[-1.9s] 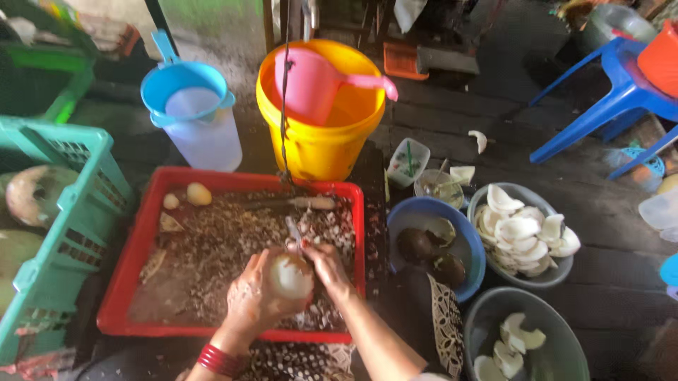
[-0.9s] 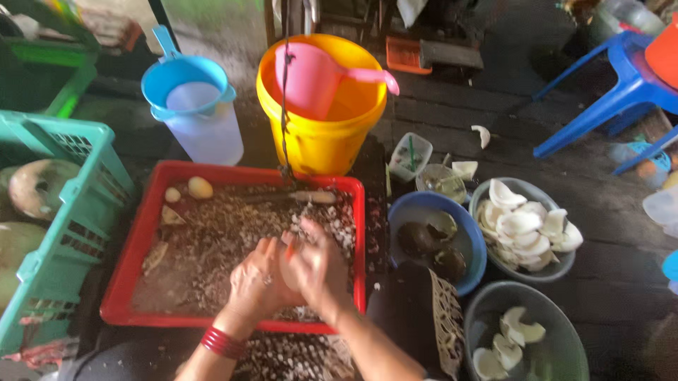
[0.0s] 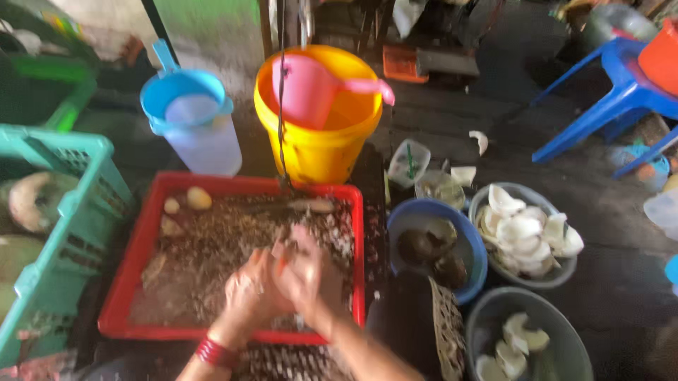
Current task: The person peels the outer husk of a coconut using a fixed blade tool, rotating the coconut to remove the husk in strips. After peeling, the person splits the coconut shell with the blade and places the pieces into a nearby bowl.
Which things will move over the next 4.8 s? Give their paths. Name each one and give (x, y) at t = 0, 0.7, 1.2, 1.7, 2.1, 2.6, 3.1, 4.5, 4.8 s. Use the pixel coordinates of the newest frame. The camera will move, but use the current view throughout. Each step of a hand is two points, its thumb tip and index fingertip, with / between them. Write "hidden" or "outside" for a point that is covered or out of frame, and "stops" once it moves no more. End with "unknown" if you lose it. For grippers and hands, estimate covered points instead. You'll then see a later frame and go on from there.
partly peeled coconut: (280, 280) (286, 276) (291, 282) (286, 276) (288, 281) (281, 271) (284, 270) (291, 273) (279, 276)
small metal peeling knife: hidden (285, 230) (291, 232) (286, 229) (289, 235) (290, 225) (283, 221) (297, 228) (274, 260)
left hand: (304, 299)/(286, 247) (299, 301)/(287, 247) (299, 303)/(295, 242) (300, 299)/(285, 246) (301, 305)/(289, 248) (302, 292)/(286, 244) (304, 279)/(283, 241) (300, 295)/(285, 234) (301, 275)/(282, 235)
right hand: (289, 262)/(291, 256) (292, 236)/(286, 232) (293, 250)/(292, 242) (296, 240)/(289, 250) (302, 242)/(290, 248) (297, 233)/(288, 237) (289, 236)/(278, 238) (310, 235)/(296, 237) (297, 257)/(293, 248)

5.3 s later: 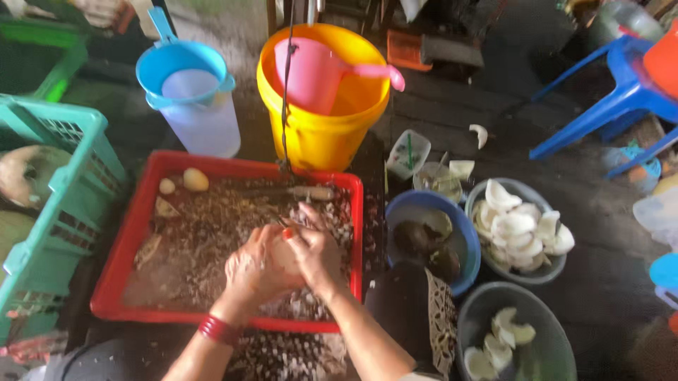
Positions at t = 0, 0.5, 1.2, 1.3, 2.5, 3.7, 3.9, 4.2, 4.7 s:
partly peeled coconut: (279, 261) (279, 265) (280, 266) (278, 264) (283, 262) (281, 263) (282, 265) (290, 270) (284, 261)
small metal peeling knife: (296, 224) (282, 236) (284, 235) (285, 234) (287, 225) (291, 232) (298, 226) (290, 232) (294, 231)
right hand: (293, 247)/(286, 240) (301, 236)/(295, 242) (284, 239)/(279, 239) (287, 249)/(283, 242) (285, 225)/(277, 225) (297, 240)/(290, 244) (299, 231)/(292, 228) (296, 236)/(294, 236) (301, 238)/(294, 237)

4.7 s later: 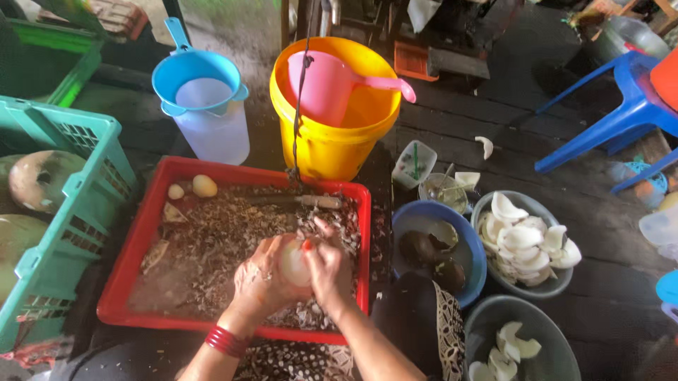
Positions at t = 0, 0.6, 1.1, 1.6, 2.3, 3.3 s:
right hand: (308, 243)/(301, 242) (305, 233)/(296, 235) (307, 241)/(299, 234) (308, 256)/(314, 235) (309, 239)/(299, 241) (312, 243)/(301, 239)

